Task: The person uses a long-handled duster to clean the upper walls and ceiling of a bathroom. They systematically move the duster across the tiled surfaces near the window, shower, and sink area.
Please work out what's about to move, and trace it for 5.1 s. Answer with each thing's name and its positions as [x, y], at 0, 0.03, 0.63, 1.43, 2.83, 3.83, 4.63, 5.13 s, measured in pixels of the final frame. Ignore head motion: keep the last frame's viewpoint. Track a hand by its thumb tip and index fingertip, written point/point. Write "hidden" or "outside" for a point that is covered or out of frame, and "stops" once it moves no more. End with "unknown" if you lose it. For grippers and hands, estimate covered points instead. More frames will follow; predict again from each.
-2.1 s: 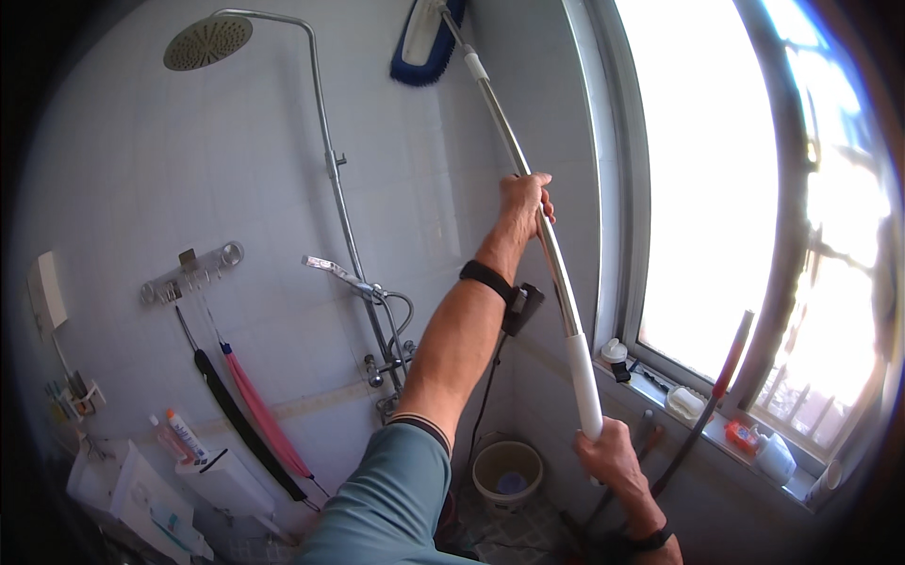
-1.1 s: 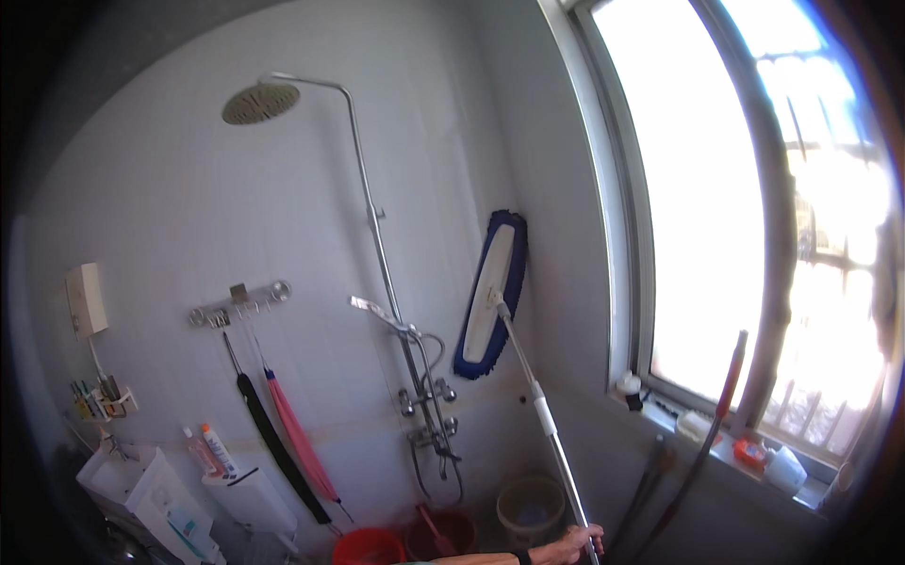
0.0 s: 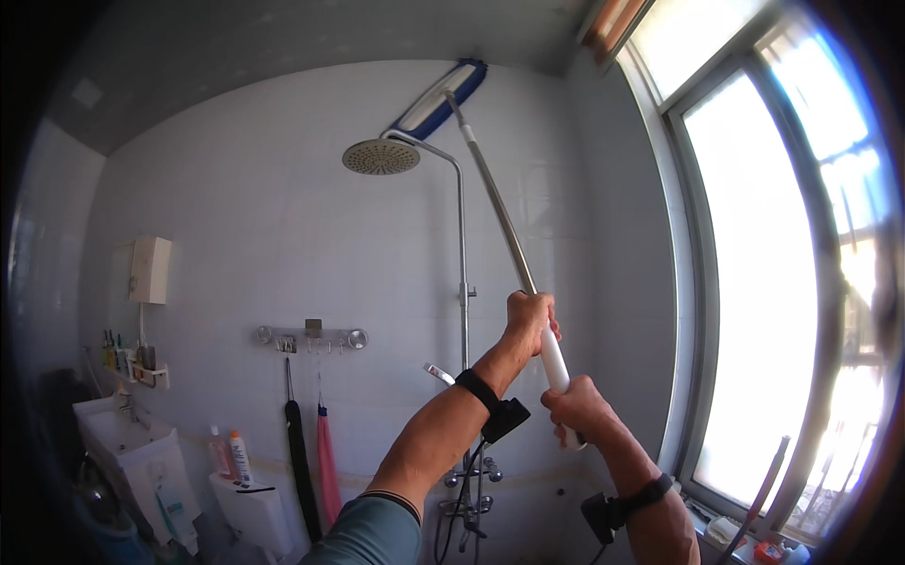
long-handled flat duster with blue head: [491, 191] [486, 191] [458, 176] [510, 93] [464, 153] [516, 181] [562, 170] [521, 209]
left hand: [555, 304]/[551, 307] [551, 303]/[548, 306] [519, 312]/[514, 311] [499, 338]/[487, 332] [502, 235]/[499, 240] [578, 278]/[575, 282] [709, 286]/[726, 312] [651, 323]/[661, 341]
right hand: [547, 398]/[560, 408] [545, 396]/[560, 407] [517, 423]/[522, 439] [446, 450]/[446, 465] [489, 307]/[496, 317] [578, 387]/[576, 378] [756, 476]/[769, 434] [714, 542]/[736, 501]

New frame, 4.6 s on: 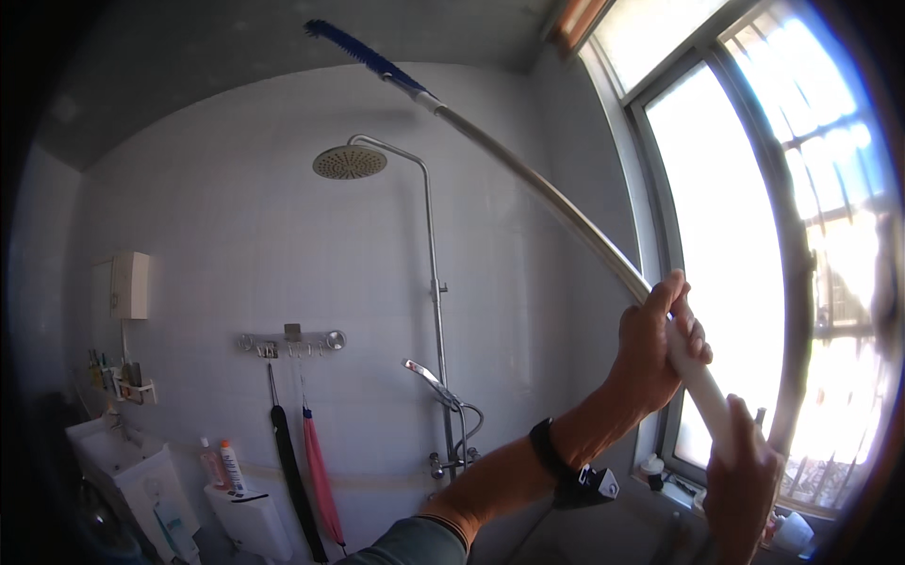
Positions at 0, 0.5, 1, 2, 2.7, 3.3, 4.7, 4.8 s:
long-handled flat duster with blue head: [523, 172] [485, 209] [492, 148] [473, 118] [502, 32] outside [307, 101] [292, 113]
left hand: [664, 272]/[682, 295] [611, 308]/[620, 324] [534, 160]/[550, 177] [552, 138]/[554, 145] [652, 182]/[638, 171] [784, 33]/[785, 44] [377, 97]/[374, 109] [361, 112]/[360, 123]
right hand: [727, 446]/[735, 406] [693, 510]/[710, 471] [599, 368]/[599, 338] [552, 208]/[550, 202] [647, 337]/[641, 302] unknown

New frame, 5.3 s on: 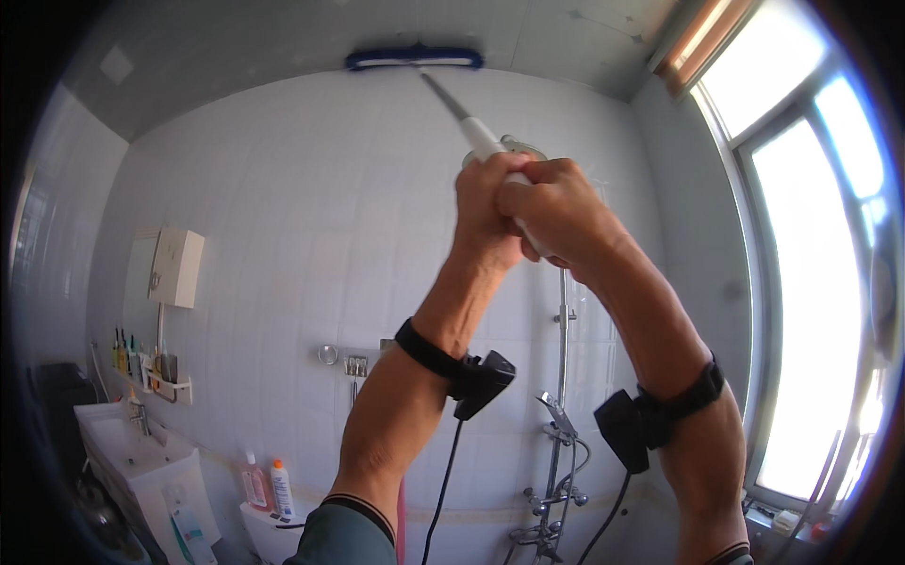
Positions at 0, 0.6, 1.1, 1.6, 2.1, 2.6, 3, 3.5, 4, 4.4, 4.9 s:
long-handled flat duster with blue head: [455, 107] [425, 110] [634, 135] [733, 179] [742, 183] [760, 213] [754, 234] [735, 221] [684, 199] [668, 239] [650, 293]
left hand: [519, 158]/[527, 164] [481, 139]/[487, 154] [688, 180]/[687, 193] [779, 236]/[777, 244] [780, 242]/[775, 249] [781, 247]/[780, 255] [775, 292]/[774, 300] [768, 296]/[763, 309] [715, 329]/[708, 327] [687, 354]/[679, 358] [688, 425]/[673, 429]
right hand: [510, 195]/[505, 206] [474, 164]/[480, 172] [696, 201]/[696, 209] [785, 256]/[782, 261] [791, 273]/[779, 270] [822, 329]/[805, 313] [806, 381]/[793, 357] [808, 396]/[776, 385] [743, 428]/[707, 425] [714, 438]/[689, 444] [694, 528]/[678, 541]

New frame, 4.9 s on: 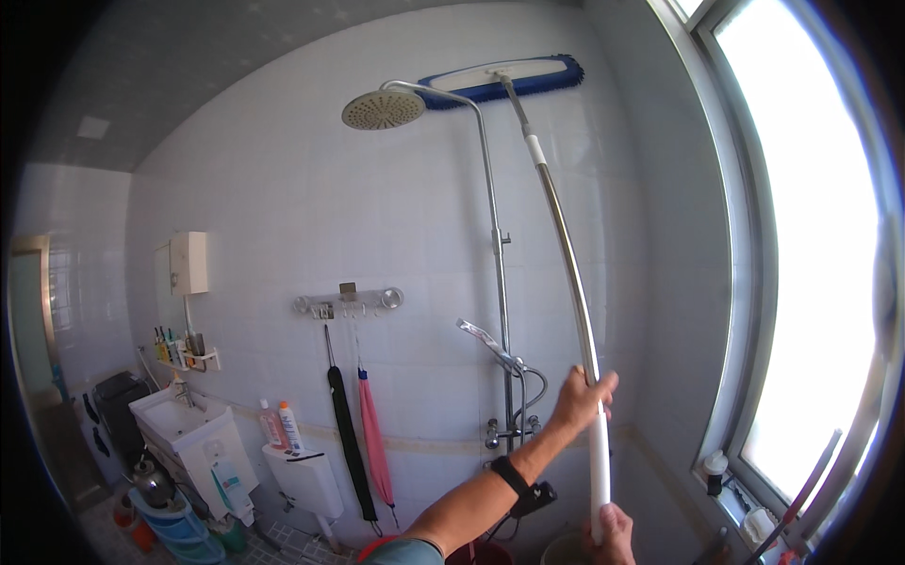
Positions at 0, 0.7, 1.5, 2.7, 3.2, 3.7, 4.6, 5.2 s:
long-handled flat duster with blue head: [554, 209] [549, 182] [524, 233] [524, 231] [516, 245] [541, 252] [561, 248] [574, 265]
left hand: [615, 374]/[600, 375] [593, 256]/[581, 273] [594, 383]/[584, 391] [601, 415]/[592, 421] [598, 421]/[589, 427] [619, 418]/[612, 424] [637, 406]/[630, 410] [632, 402]/[623, 406]
right hand: [610, 507]/[593, 516] [583, 496]/[577, 514] outside outside outside outside outside outside

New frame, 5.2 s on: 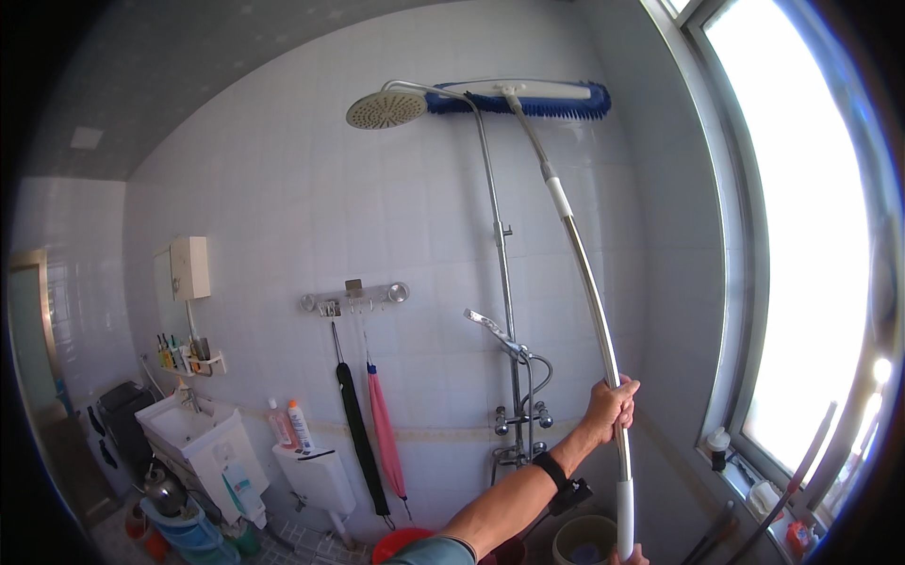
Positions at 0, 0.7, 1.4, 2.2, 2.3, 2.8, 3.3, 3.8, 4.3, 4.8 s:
long-handled flat duster with blue head: [578, 251] [561, 220] [534, 248] [556, 248] [561, 245] [587, 262] [599, 313] [618, 373] [610, 232] [455, 215]
left hand: [639, 381]/[630, 385] [633, 395]/[623, 401] [612, 411]/[604, 416] [618, 386]/[610, 390] [619, 380]/[611, 385] [631, 394]/[620, 398] [634, 437]/[626, 442] [638, 509]/[632, 518] [654, 377]/[645, 387] [558, 404]/[556, 410]
right hand: [615, 552]/[626, 554] outside outside [601, 553]/[613, 550] [600, 549]/[612, 546] [595, 558]/[594, 559] outside outside [607, 562]/[616, 562] [570, 559]/[574, 552]

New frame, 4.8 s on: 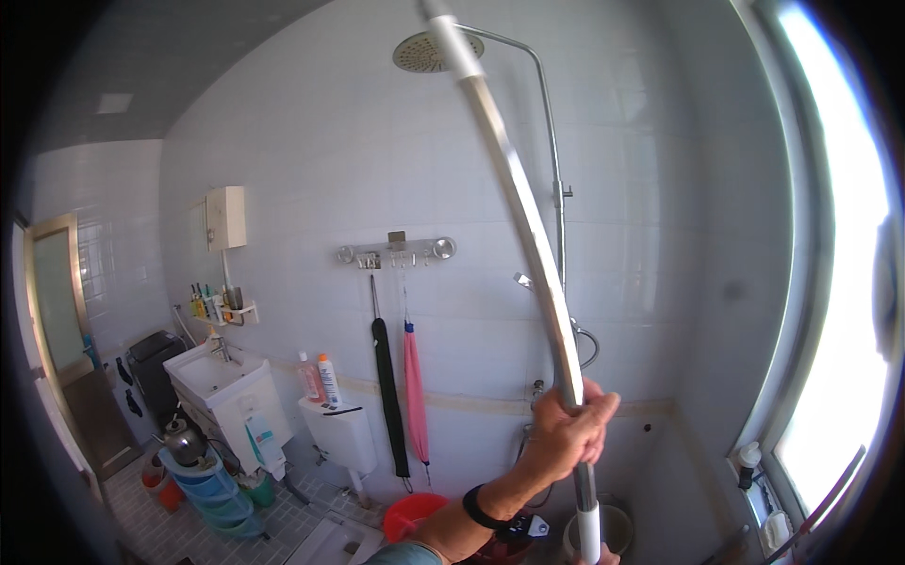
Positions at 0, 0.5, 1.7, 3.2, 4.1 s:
long-handled flat duster with blue head: [511, 169] [374, 214] [507, 360] [442, 289] [430, 280]
left hand: [610, 399]/[606, 405] [464, 321]/[459, 328] [503, 498]/[497, 499] [459, 331]/[456, 337] [447, 327]/[445, 333]
right hand: [581, 559]/[586, 551] [544, 509]/[559, 509] outside [465, 559]/outside [474, 563]/outside

